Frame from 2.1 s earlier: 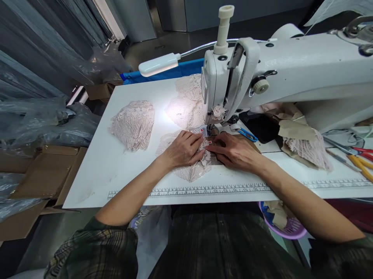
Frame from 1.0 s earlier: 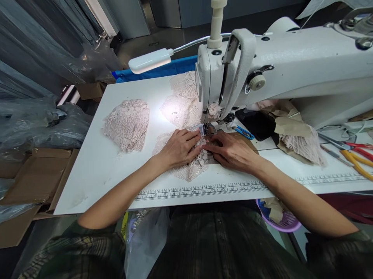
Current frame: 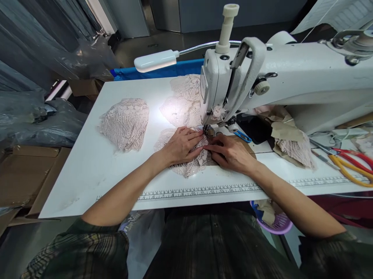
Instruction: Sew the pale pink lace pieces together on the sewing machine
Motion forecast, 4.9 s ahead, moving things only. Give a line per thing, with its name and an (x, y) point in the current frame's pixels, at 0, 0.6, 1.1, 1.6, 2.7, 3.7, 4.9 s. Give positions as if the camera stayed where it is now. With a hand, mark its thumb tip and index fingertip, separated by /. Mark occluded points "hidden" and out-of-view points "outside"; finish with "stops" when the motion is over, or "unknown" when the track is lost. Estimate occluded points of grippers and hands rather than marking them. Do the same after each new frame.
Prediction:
pale pink lace piece: (184, 155) (184, 153) (185, 148) (187, 144) (181, 143) (181, 140) (179, 134)
left hand: (202, 149)/(204, 140) (203, 149)/(205, 138) (203, 141)/(203, 131) (198, 148)/(201, 143) (205, 154)/(206, 155) (205, 161)/(205, 156) (202, 150)/(204, 141)
right hand: (213, 152)/(204, 149) (214, 152)/(204, 148) (213, 146)/(204, 138) (224, 141)/(219, 142) (215, 145)/(205, 139) (215, 149)/(204, 144) (215, 147)/(206, 139)

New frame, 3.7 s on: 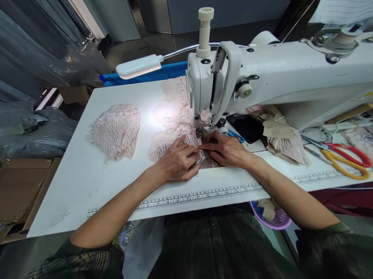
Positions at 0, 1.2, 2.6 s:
pale pink lace piece: (174, 145) (172, 139) (170, 130)
left hand: (200, 165)/(200, 160) (196, 154)/(198, 144) (191, 145)/(194, 134)
right hand: (210, 152)/(198, 147) (209, 149)/(199, 142) (215, 138)/(213, 137)

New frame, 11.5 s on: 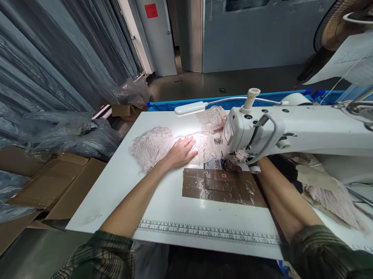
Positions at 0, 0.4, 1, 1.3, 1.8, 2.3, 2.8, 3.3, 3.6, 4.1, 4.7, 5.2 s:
pale pink lace piece: (152, 147) (152, 147) (154, 150) (161, 159) (190, 183) (205, 188) (229, 259) (208, 200) (210, 202) (210, 203) (203, 192) (203, 188)
left hand: (197, 153)/(196, 143) (189, 145)/(191, 138) (149, 162)/(149, 164) (173, 175)/(172, 179) (185, 170)/(183, 171) (216, 206)/(212, 211) (225, 231)/(213, 227) (213, 182)/(216, 179) (224, 186)/(223, 185) (217, 185)/(218, 180) (222, 173)/(214, 168) (217, 156)/(216, 155)

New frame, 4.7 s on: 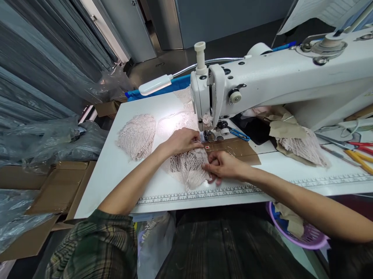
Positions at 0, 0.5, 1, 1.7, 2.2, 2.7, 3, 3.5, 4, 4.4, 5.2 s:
pale pink lace piece: (190, 167) (191, 163) (188, 160) (189, 157) (190, 158) (191, 159) (192, 158) (192, 158) (193, 162) (193, 163) (190, 159)
left hand: (203, 145)/(196, 143) (197, 132)/(197, 131) (203, 169)/(201, 169) (199, 172)/(202, 173) (206, 176)/(208, 174) (208, 177)/(210, 173) (205, 175)/(211, 169) (207, 178)/(210, 173) (210, 168)/(206, 153) (208, 168)/(205, 154) (207, 163)/(205, 149)
right hand: (200, 169)/(209, 170) (213, 160)/(202, 155) (215, 159)/(201, 151) (217, 157)/(203, 139) (216, 158)/(203, 152) (220, 154)/(206, 146) (221, 156)/(206, 151) (224, 158)/(209, 156) (221, 162)/(208, 160) (221, 161)/(208, 160) (218, 161)/(205, 159)

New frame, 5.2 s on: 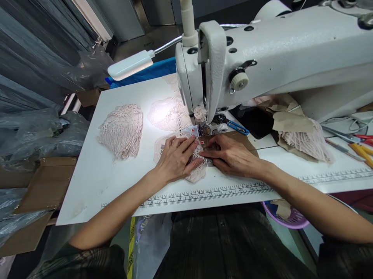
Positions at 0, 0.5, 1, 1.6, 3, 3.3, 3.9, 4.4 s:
pale pink lace piece: (182, 157) (182, 155) (182, 154) (180, 150) stops
left hand: (202, 162)/(200, 145) (203, 159)/(202, 142) (200, 158)/(200, 142) (196, 155)/(199, 139) stops
right hand: (213, 159)/(200, 157) (213, 155)/(201, 155) (214, 155)/(201, 153) (212, 153)/(200, 148) stops

